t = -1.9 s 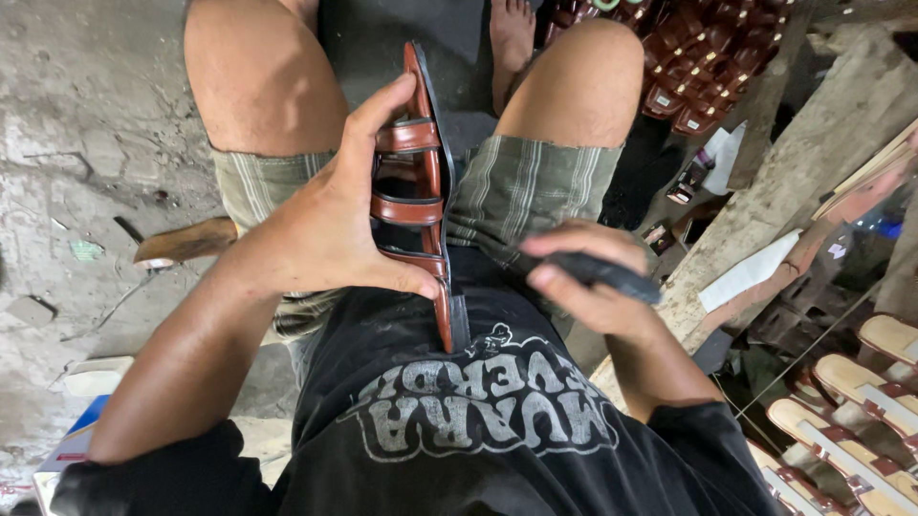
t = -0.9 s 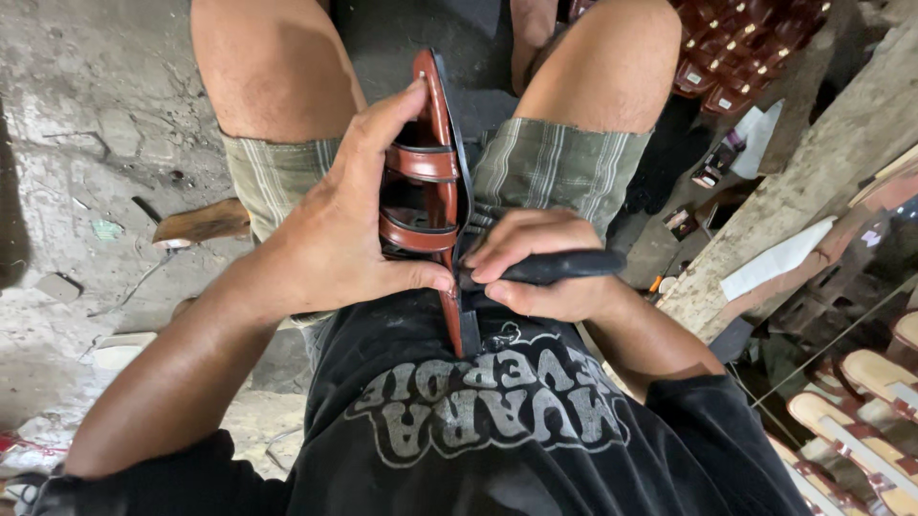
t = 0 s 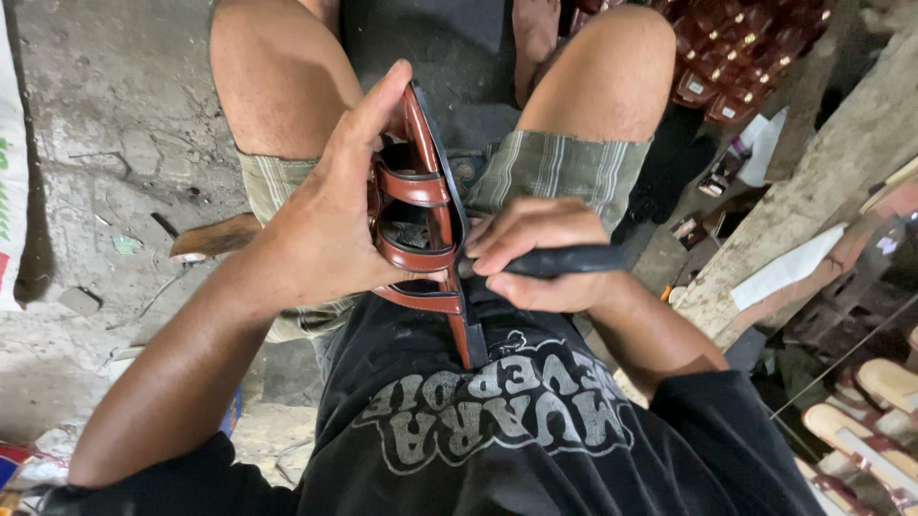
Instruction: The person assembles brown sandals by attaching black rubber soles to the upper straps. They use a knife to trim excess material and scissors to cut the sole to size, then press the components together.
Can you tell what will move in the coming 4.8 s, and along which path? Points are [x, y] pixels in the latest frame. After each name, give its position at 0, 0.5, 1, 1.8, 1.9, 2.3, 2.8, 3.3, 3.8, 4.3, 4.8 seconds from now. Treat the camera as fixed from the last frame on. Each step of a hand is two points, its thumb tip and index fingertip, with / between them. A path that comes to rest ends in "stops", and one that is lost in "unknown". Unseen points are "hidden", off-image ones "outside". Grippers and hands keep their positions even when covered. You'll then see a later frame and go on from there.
brown strapped sandal: [433, 229] [431, 209] [431, 223] [442, 239] [443, 245] [448, 248] [448, 210] [442, 211] [454, 201] [464, 225] [459, 204]
black-handled knife tool: [548, 262] [553, 253] [553, 250] [580, 259] [591, 245] [623, 237] [606, 234] [609, 234] [601, 234] [647, 218] [635, 120]
left hand: [442, 264]/[384, 72] [438, 276]/[382, 47] [435, 254]/[390, 70] [453, 243]/[430, 81] [445, 243]/[430, 89] [468, 236]/[449, 86] [480, 241]/[473, 137] [473, 205]/[462, 134] [490, 231]/[472, 114] [497, 192]/[491, 153] [494, 124]/[477, 96]
right hand: [488, 280]/[485, 265] [491, 265]/[491, 249] [490, 255]/[493, 239] [496, 260]/[503, 246] [511, 255]/[514, 236] [527, 256]/[526, 240] [528, 253]/[529, 235] [527, 241]/[525, 224] [533, 231]/[533, 216] [558, 231]/[559, 208] [552, 140]/[549, 116]

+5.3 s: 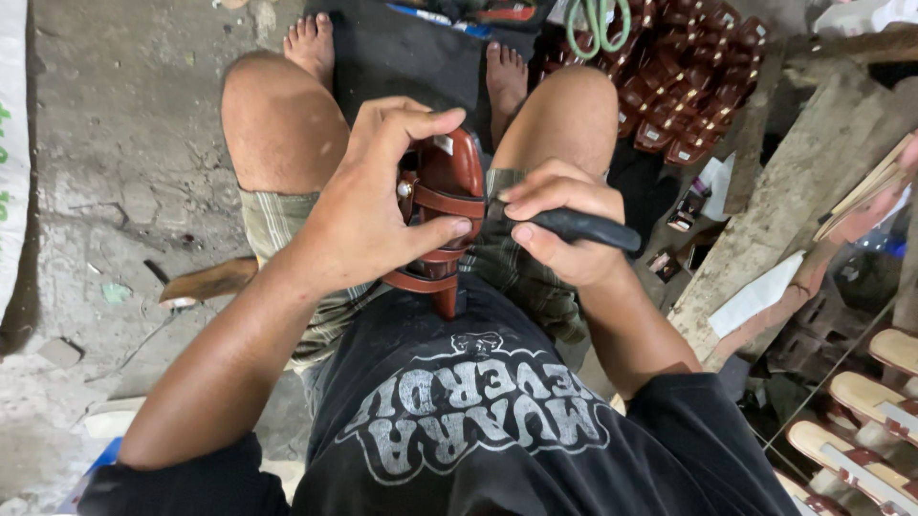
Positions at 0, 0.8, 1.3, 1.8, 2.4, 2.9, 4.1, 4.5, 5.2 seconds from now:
brown strapped sandal: [446, 218] [442, 214] [451, 207] [442, 253] [455, 296] [452, 307] [433, 236] [439, 240] [450, 237]
black-handled knife tool: [568, 225] [564, 238] [598, 222] [576, 272] [562, 311] [563, 299] [554, 306] [560, 319] [565, 318]
left hand: [463, 231]/[450, 114] [464, 225]/[448, 111] [478, 219]/[476, 145] [475, 292]/[495, 221] [472, 329]/[502, 246] [473, 329]/[503, 253] [457, 323]/[432, 170] [465, 341]/[433, 174] [473, 338]/[462, 197]
right hand: [515, 228]/[518, 210] [505, 243]/[505, 225] [535, 235]/[531, 211] [515, 291]/[510, 274] [513, 335]/[510, 325] [516, 331]/[508, 318] [505, 326]/[502, 310] [510, 345]/[507, 331] [512, 339]/[512, 328]

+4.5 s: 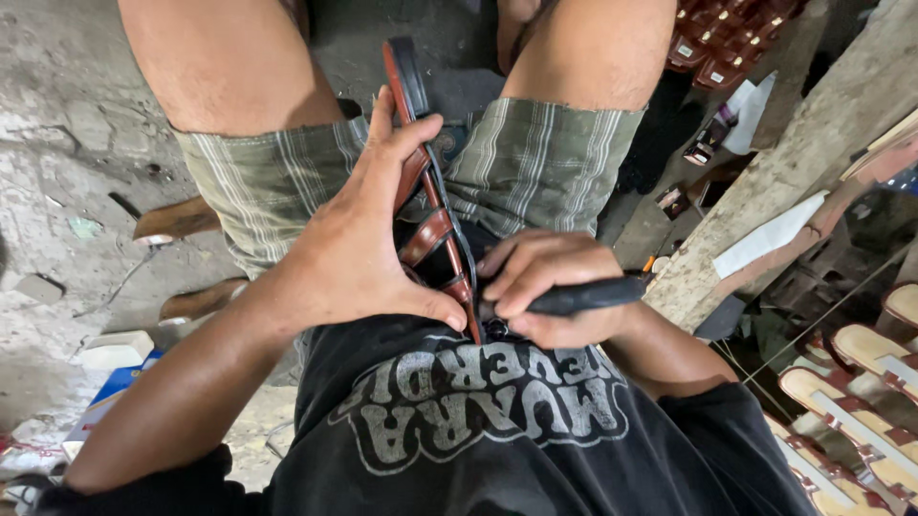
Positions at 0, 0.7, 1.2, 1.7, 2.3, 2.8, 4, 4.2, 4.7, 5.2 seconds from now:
brown strapped sandal: [433, 201] [447, 201] [449, 198] [460, 219] [457, 238] [481, 257] [510, 272] [506, 260] [529, 218] [573, 212]
black-handled knife tool: [571, 298] [572, 299] [573, 317] [585, 296] [585, 289] [592, 301] [600, 276] [605, 275] hidden hidden
left hand: [460, 318]/[427, 117] [470, 319]/[464, 151] [469, 334]/[470, 151] [473, 317]/[490, 202] [456, 283]/[403, 31] [478, 312]/[440, 107] [492, 285]/[500, 141] [490, 276]/[503, 125] [546, 213]/[527, 50] [509, 235]/[542, 171]
right hand: [513, 324]/[509, 309] [515, 320]/[515, 307] [512, 333]/[514, 321] [530, 319]/[527, 303] [540, 322]/[538, 309] [526, 325]/[533, 312] [544, 300]/[555, 286] [549, 298]/[553, 272] [568, 216]/[584, 148] [697, 142]/[650, 125]

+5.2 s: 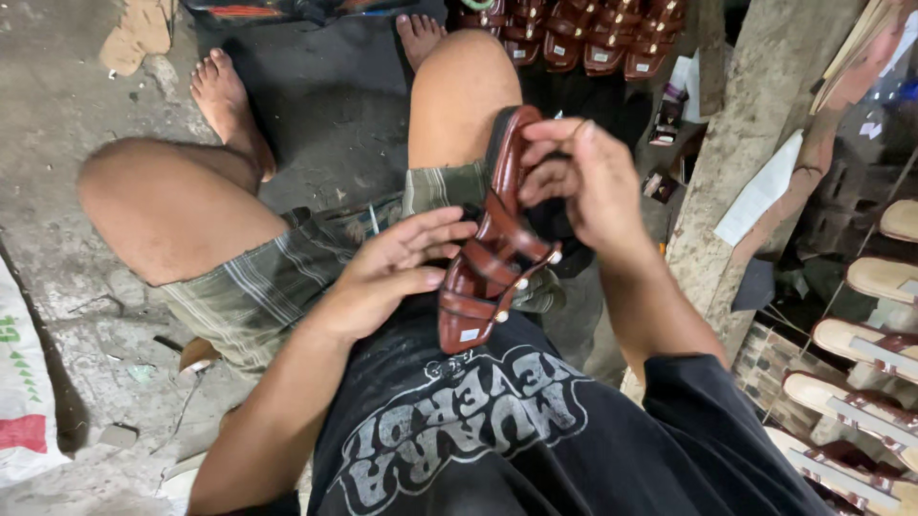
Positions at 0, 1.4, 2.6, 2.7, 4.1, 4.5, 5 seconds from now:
brown strapped sandal: [496, 236] [484, 131] outside outside outside outside [583, 33]
left hand: [435, 278]/[456, 211] [414, 139]/[420, 124] [71, 261]/[26, 241] [113, 258]/[83, 250] outside [266, 201]/[219, 155] [243, 28]/[215, 4]
right hand: [586, 136]/[542, 137] [493, 148]/[498, 143] [509, 78]/[502, 80] [513, 81]/[510, 81] [341, 157]/[338, 119] [417, 114]/[406, 69] [577, 107]/[578, 94]

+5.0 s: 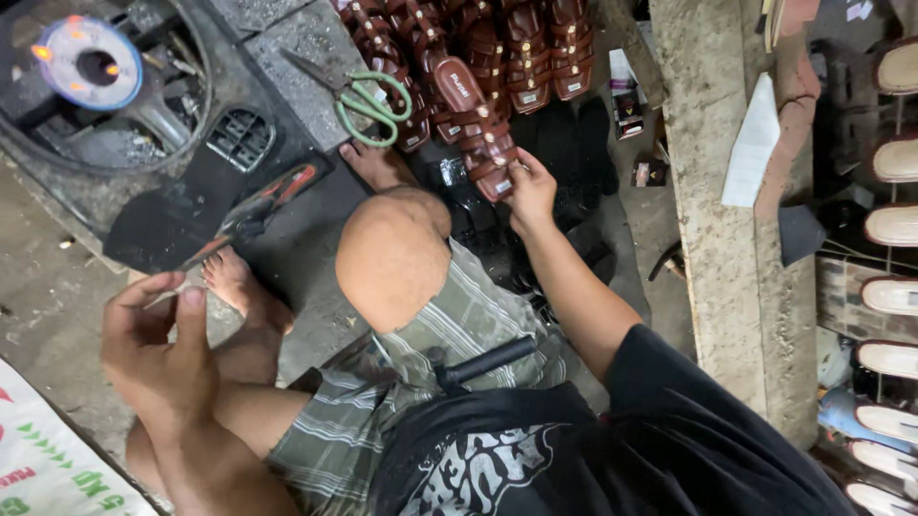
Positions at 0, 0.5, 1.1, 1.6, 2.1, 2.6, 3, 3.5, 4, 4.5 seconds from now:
brown strapped sandal: [475, 126] [462, 69] [448, 69] stops
green-handled scissors: [356, 100] [356, 100] [356, 100] [356, 100] [370, 65] [350, 43] [362, 40] [421, 336] [411, 347] [423, 325]
black rubber sole: [194, 193] [199, 173] [208, 161] [219, 184] [252, 377] [311, 382] [336, 393] [384, 420] [386, 409] [337, 405]
left hand: [190, 288]/[163, 281] [216, 254]/[191, 241] [269, 196]/[238, 169] [264, 183]/[208, 131] [248, 410]/[200, 406] [272, 471]/[233, 452] [237, 503]/[217, 456] [259, 511]/[229, 463] [293, 497]/[255, 453] [287, 509]/[265, 456]
right hand: [511, 158]/[509, 144] [487, 104]/[487, 92] [480, 141]/[479, 145] [444, 121]/[445, 115] [379, 113]/[375, 73] [358, 83]/[356, 44] [364, 73]/[363, 45] [394, 411]/[369, 352] [403, 426]/[369, 364] [397, 398]/[378, 340]

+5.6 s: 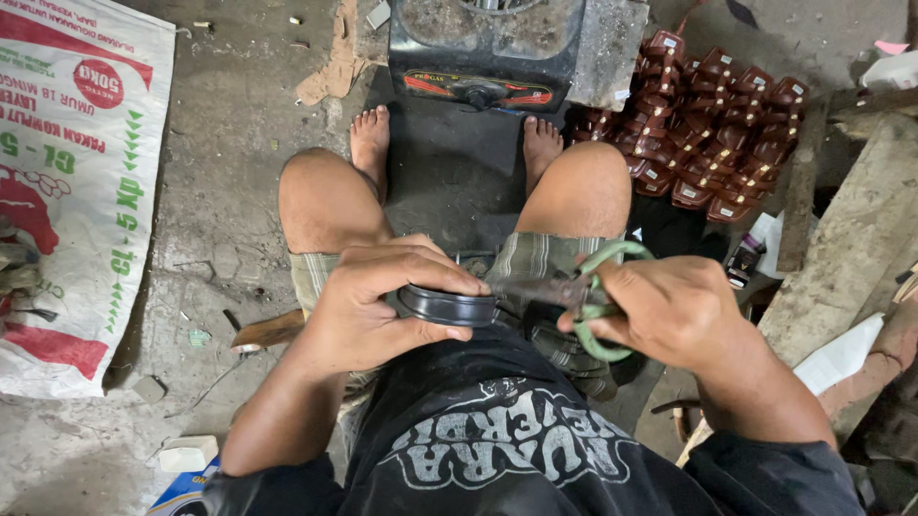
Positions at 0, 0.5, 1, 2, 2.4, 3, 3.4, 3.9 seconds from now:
green-handled scissors: [585, 295] [575, 314] [585, 318] [544, 299] [551, 302] [543, 277] [535, 295] [576, 303]
black rubber sole: [448, 307] [437, 321] [426, 303] [336, 195] [332, 202] [398, 231] [432, 283] [443, 308]
left hand: [468, 340]/[470, 289] [477, 354]/[492, 308] [455, 353]/[494, 310] [422, 275]/[413, 227] [455, 307]/[450, 267] [375, 216]/[372, 196] [437, 283]/[439, 263] [463, 312]/[468, 291]
right hand: [570, 321]/[595, 273] [563, 343]/[581, 269] [580, 339]/[603, 275] [526, 327]/[543, 274] [539, 346]/[553, 279] [522, 307]/[537, 262] [516, 332]/[547, 273] [558, 339]/[576, 270]

